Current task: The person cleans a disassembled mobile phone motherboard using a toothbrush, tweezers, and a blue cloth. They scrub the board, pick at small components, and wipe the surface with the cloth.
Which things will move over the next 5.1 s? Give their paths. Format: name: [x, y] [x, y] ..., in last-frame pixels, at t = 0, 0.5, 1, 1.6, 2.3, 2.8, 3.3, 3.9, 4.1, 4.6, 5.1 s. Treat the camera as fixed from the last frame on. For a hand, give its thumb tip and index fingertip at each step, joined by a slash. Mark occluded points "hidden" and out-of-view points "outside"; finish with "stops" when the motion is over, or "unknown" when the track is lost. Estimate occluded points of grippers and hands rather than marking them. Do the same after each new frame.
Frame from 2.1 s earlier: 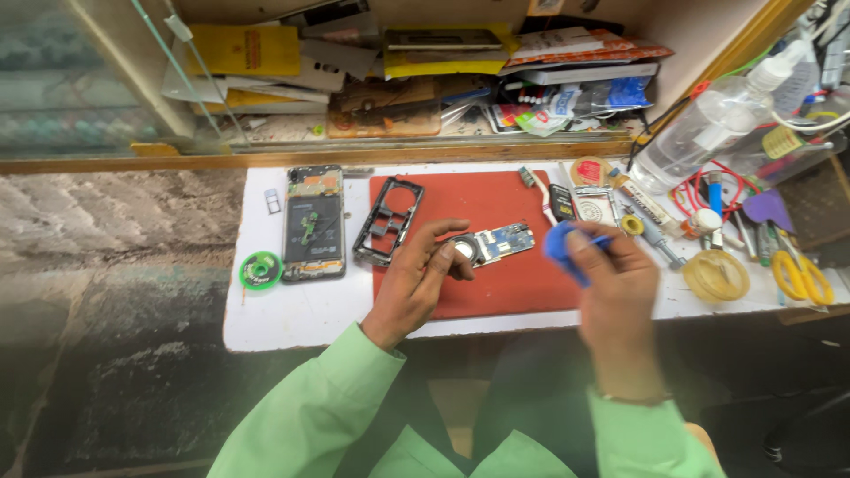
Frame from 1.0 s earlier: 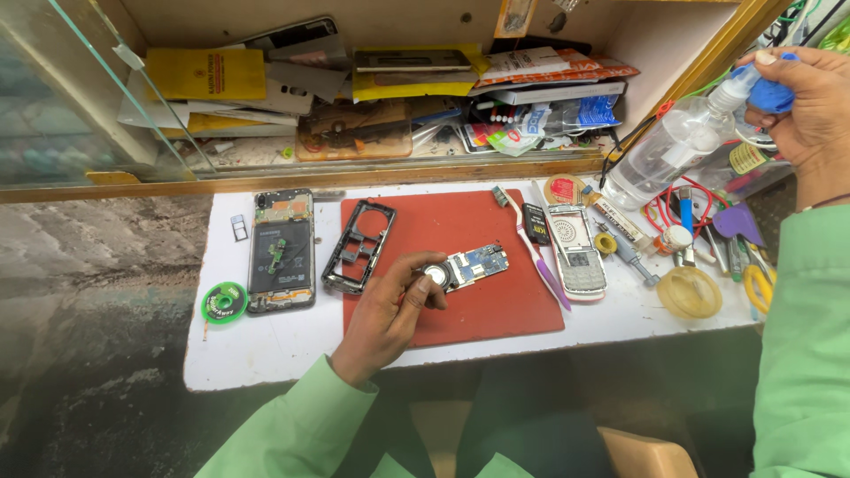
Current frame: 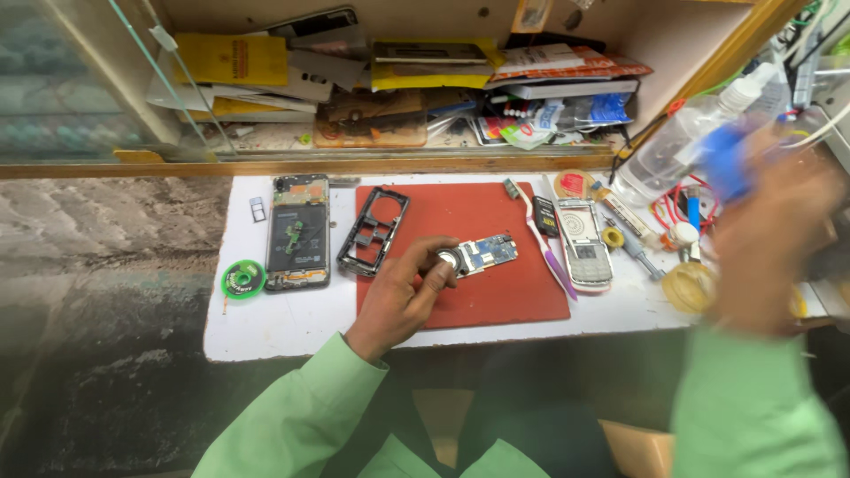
blue cloth: [724, 162] [460, 278] [465, 266] [439, 283] [432, 282] [454, 326] [432, 270] [437, 278] [445, 288] [451, 270] [455, 268]
grey metal-handled scraper tool: [634, 250] [634, 250] [634, 250] [634, 250] [634, 250] [634, 250] [636, 253] [613, 300] [554, 308] [554, 292] [529, 282]
left hand: [447, 267]/[455, 242] [450, 267]/[444, 256] [459, 291]/[460, 272] [454, 278]/[449, 268] [444, 277]/[436, 268] [467, 331]/[463, 320] [443, 260]/[438, 255] [454, 272]/[450, 266] [462, 285]/[456, 277] [465, 262]/[457, 255] [466, 264]/[459, 255]
right hand: [740, 155]/[734, 147] [489, 265]/[491, 258] [474, 270]/[468, 273] [466, 285]/[457, 287] [720, 270]/[730, 260] [699, 286]/[706, 279] [633, 262]/[648, 264] [631, 318]/[644, 303] [557, 319]/[561, 303] [562, 296]/[541, 281] [508, 291]/[512, 272]

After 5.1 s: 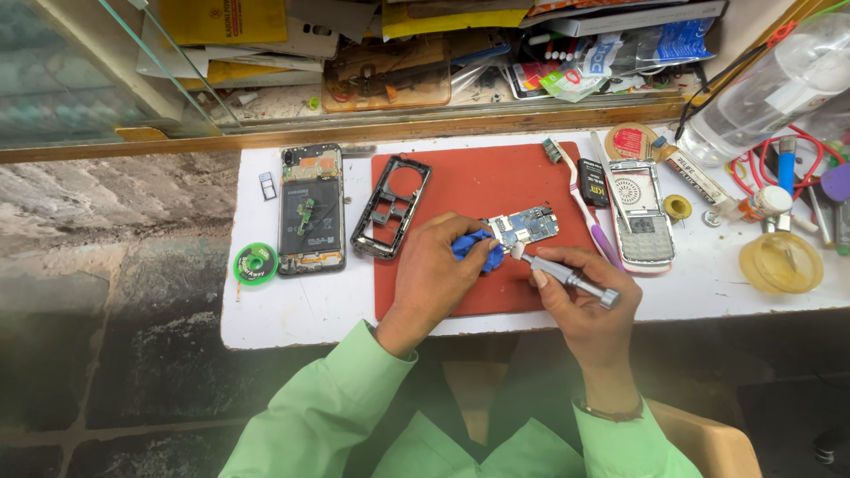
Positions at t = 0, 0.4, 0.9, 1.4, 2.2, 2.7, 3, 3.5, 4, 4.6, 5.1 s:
right hand: [541, 275]/[547, 252] [538, 273]/[543, 250] [535, 275]/[538, 254] [531, 277]/[529, 253] [527, 275]/[533, 257] [526, 275]/[531, 255] [525, 274]/[528, 253] [534, 274]/[533, 258] [528, 276]/[533, 257] [524, 274]/[527, 253] [525, 273]/[528, 253]

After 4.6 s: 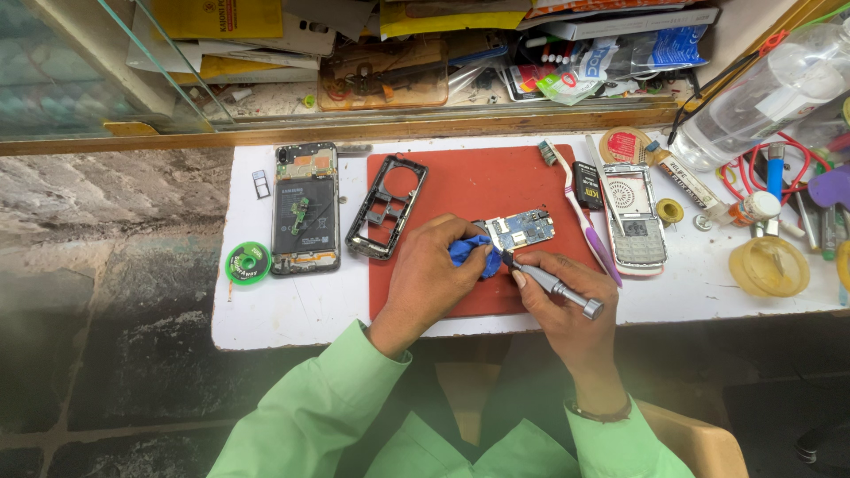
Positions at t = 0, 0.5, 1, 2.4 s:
grey metal-handled scraper tool: [552, 283] [553, 281] [572, 281] [556, 284]

